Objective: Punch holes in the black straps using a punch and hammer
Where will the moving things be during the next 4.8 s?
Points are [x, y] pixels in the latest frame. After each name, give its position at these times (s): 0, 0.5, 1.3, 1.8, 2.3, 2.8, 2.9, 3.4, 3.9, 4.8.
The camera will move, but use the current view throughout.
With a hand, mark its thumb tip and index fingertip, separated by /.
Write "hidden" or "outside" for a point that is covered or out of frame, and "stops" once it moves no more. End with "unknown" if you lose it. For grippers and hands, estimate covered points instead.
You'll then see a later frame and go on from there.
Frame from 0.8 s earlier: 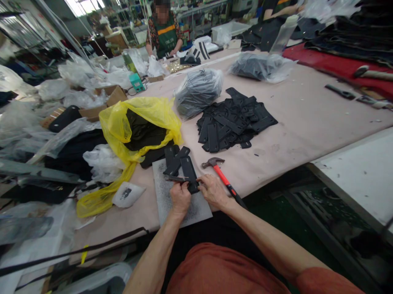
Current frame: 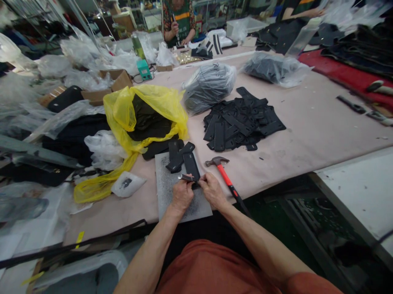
claw hammer with red and black handle: [230, 185] [230, 185] [230, 185] [230, 185] [230, 185] [234, 190] [237, 187] [252, 181] [242, 181] [229, 183]
metal hole punch: [187, 178] [184, 178] [189, 185] [189, 183] [193, 182] [197, 178] [199, 179] [200, 178] [198, 179] [183, 176]
left hand: [190, 181]/[193, 176] [190, 181]/[193, 177] [196, 184]/[199, 180] [197, 182]/[199, 179] [197, 183]/[200, 178] [198, 184]/[199, 181] [197, 184]/[199, 181] [197, 184]/[199, 184] [196, 184]/[199, 182] [189, 180]/[193, 176]
right hand: [202, 182]/[202, 184] [206, 182]/[204, 180] [207, 188]/[203, 187] [208, 188]/[204, 187] [212, 186]/[209, 183] [225, 181]/[226, 178] [230, 173]/[232, 176] [239, 182]/[236, 185] [234, 180]/[232, 183] [201, 184]/[198, 181]

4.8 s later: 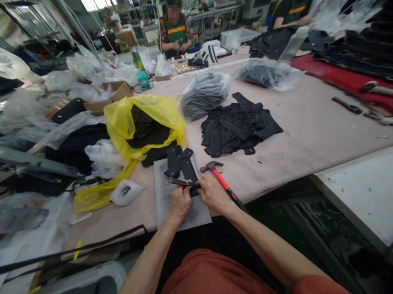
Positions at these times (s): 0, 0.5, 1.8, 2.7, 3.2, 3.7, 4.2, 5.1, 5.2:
metal hole punch: [181, 182] [189, 185] [181, 183] [179, 181] [180, 182] [178, 181] [160, 184] stops
black strap: [190, 175] [190, 176] [190, 176] [190, 176] [190, 176] [190, 176] [192, 171] [236, 129] [236, 129]
left hand: [187, 185]/[190, 182] [189, 188]/[192, 183] [190, 186]/[192, 182] [190, 186]/[191, 181] [190, 185]/[191, 182] [188, 185]/[190, 182] [168, 187]/[171, 185] stops
right hand: [199, 189]/[196, 187] [201, 174]/[200, 176] [271, 204]/[270, 210] [257, 163]/[254, 161] [262, 182]/[257, 182] [233, 184]/[230, 184] [193, 183]/[197, 175] [186, 151]/[187, 151] [188, 148]/[188, 150]

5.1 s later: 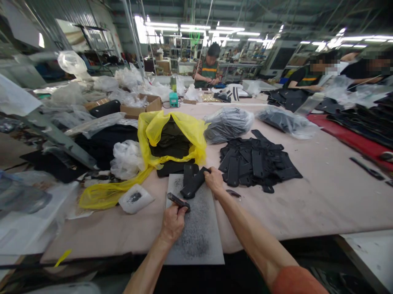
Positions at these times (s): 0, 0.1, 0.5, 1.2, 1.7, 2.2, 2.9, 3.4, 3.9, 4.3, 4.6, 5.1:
claw hammer with red and black handle: [244, 212] [244, 212] [244, 212] [244, 212] [244, 212] [244, 212] [244, 212] [244, 212] [246, 225] [255, 238] outside [288, 195]
metal hole punch: [178, 202] [177, 200] [171, 197] [172, 196] [181, 189] [196, 187] [199, 188] [201, 187] [204, 188] [206, 187] stops
black strap: [195, 183] [198, 181] [215, 203] [208, 217] [205, 208] [206, 215] stops
left hand: [184, 207]/[187, 203] [183, 206]/[186, 203] [181, 203]/[182, 202] [181, 202]/[182, 200] [192, 194]/[192, 193] [203, 191]/[204, 189] [205, 191]/[206, 189] [206, 192]/[208, 190] [205, 193]/[208, 190] [204, 193]/[206, 192] stops
right hand: [206, 171]/[207, 171] [209, 169]/[208, 170] [220, 186]/[217, 185] [209, 197]/[210, 192] [202, 221]/[206, 202] [204, 220]/[209, 201] [202, 220]/[209, 200] [203, 220]/[209, 201] [242, 219]/[244, 216] [246, 226]/[247, 235] [390, 155]/[349, 156] [283, 184]/[277, 195]

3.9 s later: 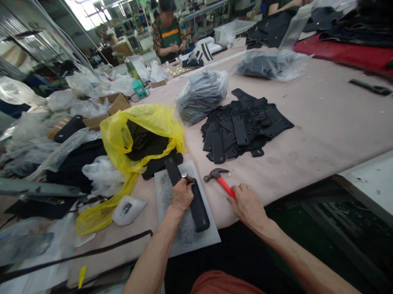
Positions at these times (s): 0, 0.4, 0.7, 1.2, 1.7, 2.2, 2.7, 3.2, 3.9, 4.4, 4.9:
claw hammer with red and black handle: [237, 198] [245, 211] outside [244, 177] [243, 185] [233, 186] stops
metal hole punch: [187, 178] [190, 177] [190, 175] [191, 175] [190, 176] [187, 177] [174, 172] [178, 189] [183, 197] [185, 200] [193, 195]
black strap: [197, 206] [197, 206] [197, 206] [197, 206] [197, 206] [197, 206] [196, 203] [196, 194] [193, 185] stops
left hand: [190, 183]/[192, 178] [190, 183]/[191, 181] [190, 183]/[191, 180] [190, 183]/[191, 181] [190, 183]/[191, 181] [190, 183]/[191, 180] [181, 178]/[184, 177] [187, 194]/[190, 191] [192, 200]/[195, 195] [194, 200]/[197, 196] [196, 201]/[200, 195]
right hand: [231, 195]/[233, 192] [234, 202]/[236, 211] [334, 103]/[290, 115] [230, 171]/[233, 181] [222, 186]/[232, 192] [208, 206]/[205, 185] [200, 222]/[194, 197] [203, 217]/[200, 192] [200, 210]/[199, 185] [201, 209]/[200, 185] [216, 197]/[217, 182]

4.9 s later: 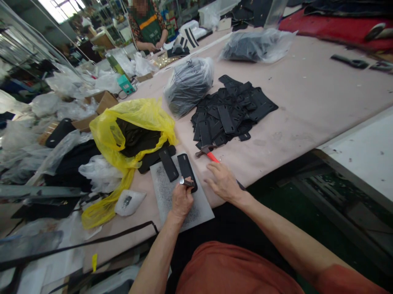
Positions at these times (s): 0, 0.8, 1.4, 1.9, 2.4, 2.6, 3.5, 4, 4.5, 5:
claw hammer with red and black handle: [222, 168] [321, 144] [246, 171] [236, 170] [225, 172] stops
metal hole punch: [186, 182] [189, 180] [189, 181] [188, 180] [186, 181] [172, 177] [177, 183] [177, 185] [176, 184] [176, 189]
left hand: [189, 187]/[192, 181] [189, 188]/[191, 185] [189, 188]/[191, 185] [189, 188]/[191, 183] [189, 188]/[192, 182] [181, 182]/[184, 178] [182, 187]/[185, 182] stops
right hand: [207, 181]/[207, 168] [254, 182]/[247, 182] [232, 192]/[237, 197] [229, 170]/[232, 179] [196, 187]/[191, 178] [196, 189]/[190, 178] [195, 196]/[192, 198] [255, 214]/[257, 220] [202, 181]/[200, 184] [192, 171]/[193, 170]

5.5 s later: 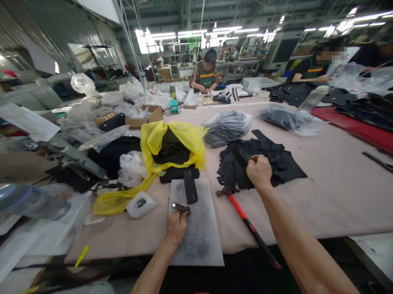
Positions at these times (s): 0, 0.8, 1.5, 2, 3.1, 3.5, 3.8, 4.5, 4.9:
claw hammer with red and black handle: [244, 218] [244, 218] [244, 218] [244, 218] [244, 218] [244, 218] [247, 223] [253, 217] [259, 212]
metal hole punch: [181, 207] [181, 207] [179, 207] [181, 201] [201, 194] [203, 193] [205, 193] [207, 191] [208, 194]
black strap: [247, 160] [255, 165] [255, 165] [255, 165] [255, 165] [255, 165] [255, 165] hidden hidden
black strap: [190, 186] [200, 191] [207, 219] [205, 216] [207, 223] stops
left hand: [184, 211]/[187, 207] [185, 211]/[188, 206] [186, 210]/[188, 206] [189, 205]/[190, 203] [205, 197]/[208, 196] stops
right hand: [249, 163]/[247, 161] [197, 193]/[204, 184] [213, 236]/[217, 228] [200, 221]/[208, 202] [203, 220]/[213, 203] [218, 216]/[223, 203] [246, 221]/[248, 220] unknown

